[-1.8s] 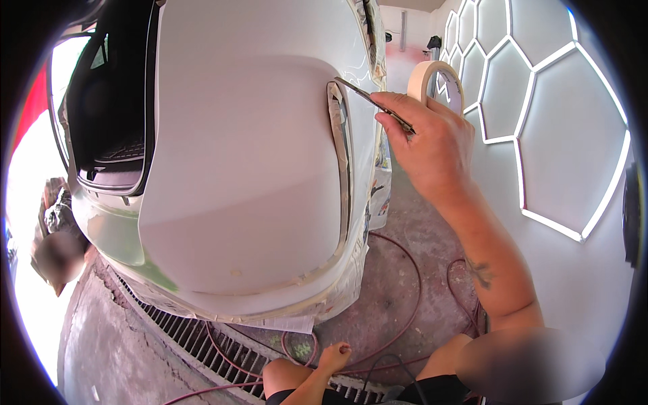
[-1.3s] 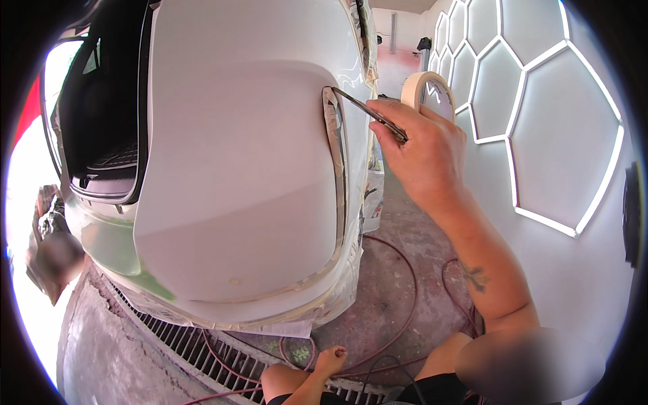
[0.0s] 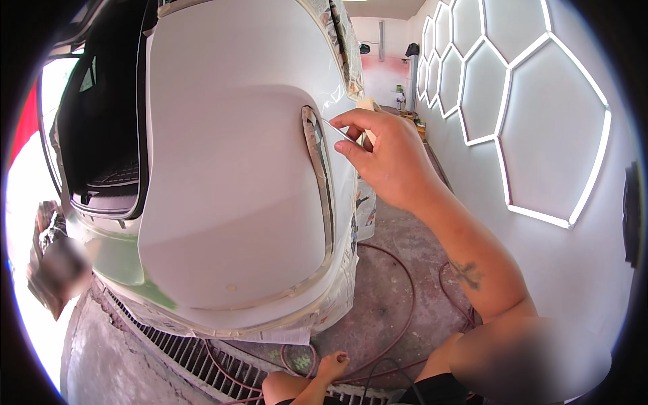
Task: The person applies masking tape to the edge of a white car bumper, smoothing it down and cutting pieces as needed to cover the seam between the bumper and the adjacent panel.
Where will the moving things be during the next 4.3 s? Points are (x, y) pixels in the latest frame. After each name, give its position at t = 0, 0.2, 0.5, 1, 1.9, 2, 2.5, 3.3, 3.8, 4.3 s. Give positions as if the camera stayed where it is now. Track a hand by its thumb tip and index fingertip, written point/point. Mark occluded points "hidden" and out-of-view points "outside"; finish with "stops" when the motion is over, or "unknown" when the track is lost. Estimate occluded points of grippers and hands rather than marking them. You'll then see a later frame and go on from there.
metal utility knife: (344, 135) (337, 136) (338, 142) (398, 311) hidden hidden hidden hidden (434, 310) (434, 310)
roll of beige masking tape: (369, 109) (372, 147) hidden hidden (383, 268) (386, 264) (385, 278) (366, 318) (377, 264) (459, 202)
short strip of masking tape: hidden hidden hidden hidden hidden hidden hidden hidden (358, 286) (310, 176)
left hand: (349, 359)/(345, 355) (349, 359)/(345, 355) (348, 360)/(345, 356) (348, 363)/(346, 360) (374, 282)/(373, 269) (384, 280)/(384, 260) (382, 299)/(376, 284) (348, 334)/(343, 329) (344, 291)/(340, 290) (293, 171)/(283, 173)
right hand: (340, 145)/(337, 127) (339, 151)/(338, 135) (343, 162)/(342, 146) (387, 321)/(392, 318) (385, 293)/(399, 248) (385, 292)/(405, 244) (377, 305)/(394, 263) (368, 335)/(361, 311) (373, 272)/(368, 252) (443, 185)/(448, 175)

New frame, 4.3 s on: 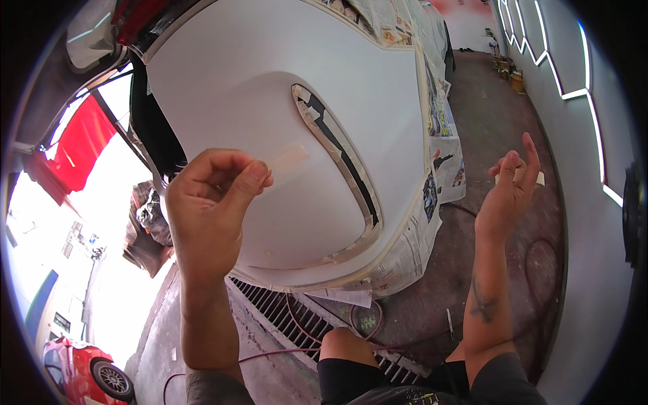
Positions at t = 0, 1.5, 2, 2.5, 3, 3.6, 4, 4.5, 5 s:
roll of beige masking tape: (524, 176) (391, 108) (393, 114) (390, 116) (392, 114) (388, 123) (389, 126) (452, 297) (454, 285)
short strip of masking tape: (288, 162) (317, 99) (316, 100) (315, 103) (315, 102) (311, 102) stops
left hand: (263, 163)/(258, 166) (301, 82)/(299, 77) (300, 84)/(298, 79) (290, 90)/(293, 86) (289, 87)/(293, 83) (280, 92)/(288, 88) (275, 97)/(285, 94) (271, 96)/(286, 94) (292, 115)/(308, 111)
right hand: (502, 151)/(511, 137) (329, 109)/(332, 111) (327, 112)/(334, 113) (323, 118)/(332, 118) (325, 116)/(332, 116) (320, 121)/(325, 116) (325, 137)/(328, 131) (427, 287)/(428, 288) (430, 280)/(431, 283)

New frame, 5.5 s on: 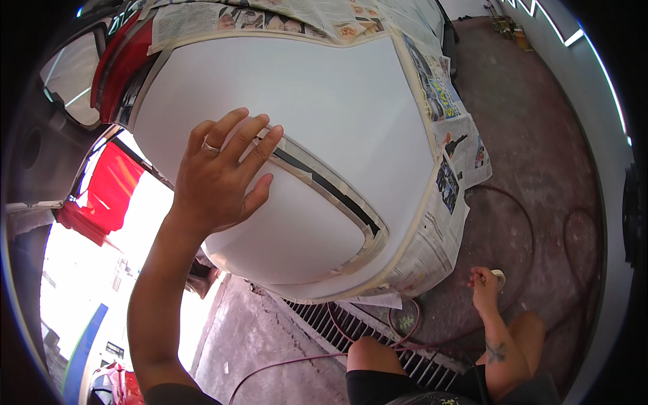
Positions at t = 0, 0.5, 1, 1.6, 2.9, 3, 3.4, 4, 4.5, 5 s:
roll of beige masking tape: (495, 280) (486, 281) (491, 265) (419, 244) (397, 242) (414, 240) (389, 226) (386, 227) (386, 226) (397, 224)
long strip of masking tape: hidden hidden hidden hidden (344, 213) (323, 184) (314, 166) stops
left hand: (256, 167)/(276, 129) (270, 177)/(262, 132) (272, 171)/(251, 128) (405, 279)/(404, 254) (313, 202)/(307, 201) (264, 154)/(261, 158) (250, 131)/(247, 134) (234, 131)/(231, 127) (279, 171)/(254, 135) (249, 172)/(257, 128)
right hand: (475, 274)/(472, 271) (479, 277)/(489, 261) (479, 274)/(485, 258) (410, 280)/(408, 248) (400, 274)/(402, 240) (407, 254)/(408, 222) (395, 220)/(386, 202) (390, 222)/(382, 205) (390, 227)/(381, 207) (401, 223)/(391, 202)

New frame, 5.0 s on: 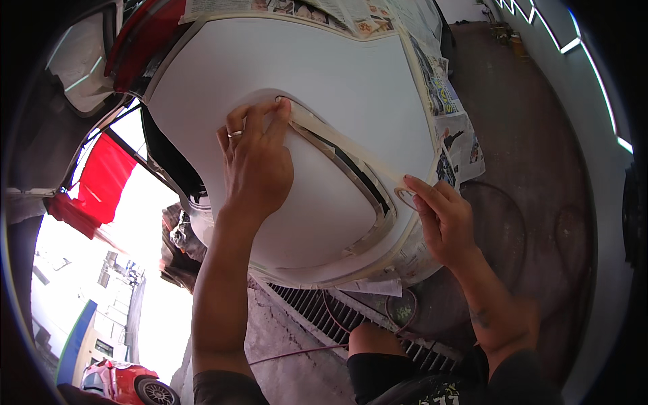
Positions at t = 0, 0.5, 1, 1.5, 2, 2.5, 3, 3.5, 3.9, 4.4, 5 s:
roll of beige masking tape: (412, 197) (397, 209) (388, 206) (396, 214) (404, 222) (412, 230) (401, 231) hidden hidden hidden (424, 279)
long strip of masking tape: (342, 141) (336, 143) (332, 144) (333, 144) (332, 147) (355, 160) (347, 156) (347, 158) (351, 160) (351, 161) (344, 151)
left hand: (272, 144)/(283, 103) (256, 145)/(283, 102) (264, 148)/(301, 117) (280, 154)/(313, 125) (318, 177)/(334, 147) (357, 210)/(362, 175) (359, 219)/(362, 175) (373, 243)/(381, 203) (378, 251)/(389, 213) (373, 258)/(393, 215) (374, 253)/(369, 195)
right hand: (416, 198)/(407, 177) (395, 204)/(386, 187) (386, 202)/(376, 186) (388, 201)/(375, 186) (383, 202)/(372, 185) (412, 226)/(405, 205) (402, 229)/(391, 209) (402, 229)/(394, 214) (401, 231)/(396, 229) (401, 234)/(400, 230) (428, 286)/(426, 277)

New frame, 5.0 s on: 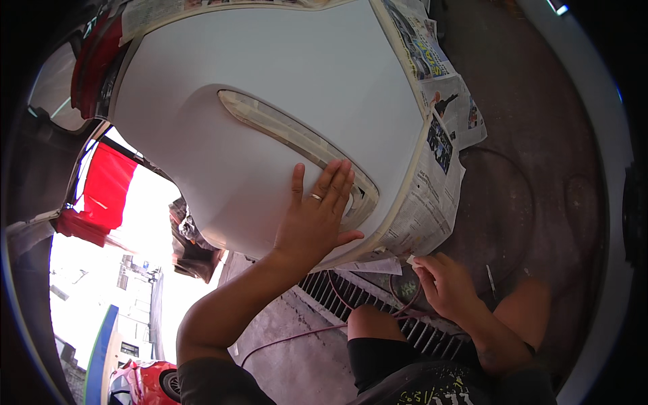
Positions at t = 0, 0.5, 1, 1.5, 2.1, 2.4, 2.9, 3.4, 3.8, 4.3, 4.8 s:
roll of beige masking tape: (415, 262) (430, 252) (419, 231) (400, 241) (389, 218) hidden hidden hidden hidden hidden (384, 229)
left hand: (358, 236)/(346, 174) (271, 171)/(240, 94) (323, 215)/(315, 157) (369, 247)/(366, 240) (329, 161)/(326, 159) (328, 162)/(324, 159) (328, 162)/(326, 158) (327, 161)/(326, 158) (328, 178)/(336, 154) (352, 233)/(361, 189) (358, 238)/(369, 194)
right hand: (420, 270)/(418, 260) (431, 260)/(432, 243) (420, 253)/(423, 228) (397, 274)/(396, 250) (388, 213)/(378, 200) (378, 209)/(371, 199) (379, 210)/(372, 203) (374, 210)/(368, 199) (379, 214)/(370, 202) (378, 215)/(372, 202) (371, 225)/(370, 211)

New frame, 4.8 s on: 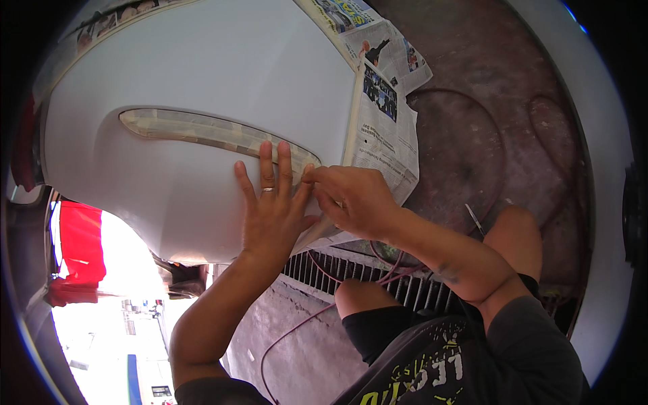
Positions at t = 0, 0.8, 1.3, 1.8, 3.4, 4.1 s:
metal utility knife: (475, 220) (475, 220) (475, 220) (475, 220) hidden (558, 209)
roll of beige masking tape: (332, 200) (402, 209) (429, 184) (474, 161) (559, 291) hidden
left hand: (313, 217)/(309, 168) (277, 166)/(291, 124) (227, 153)/(243, 71) (226, 130)/(229, 74) (352, 371)/(353, 358) outside
right hand: (316, 201)/(310, 185) (392, 211)/(389, 187) (420, 182)/(422, 159) (475, 142)/(482, 137) (544, 284)/(544, 299) (547, 206)/(555, 230)

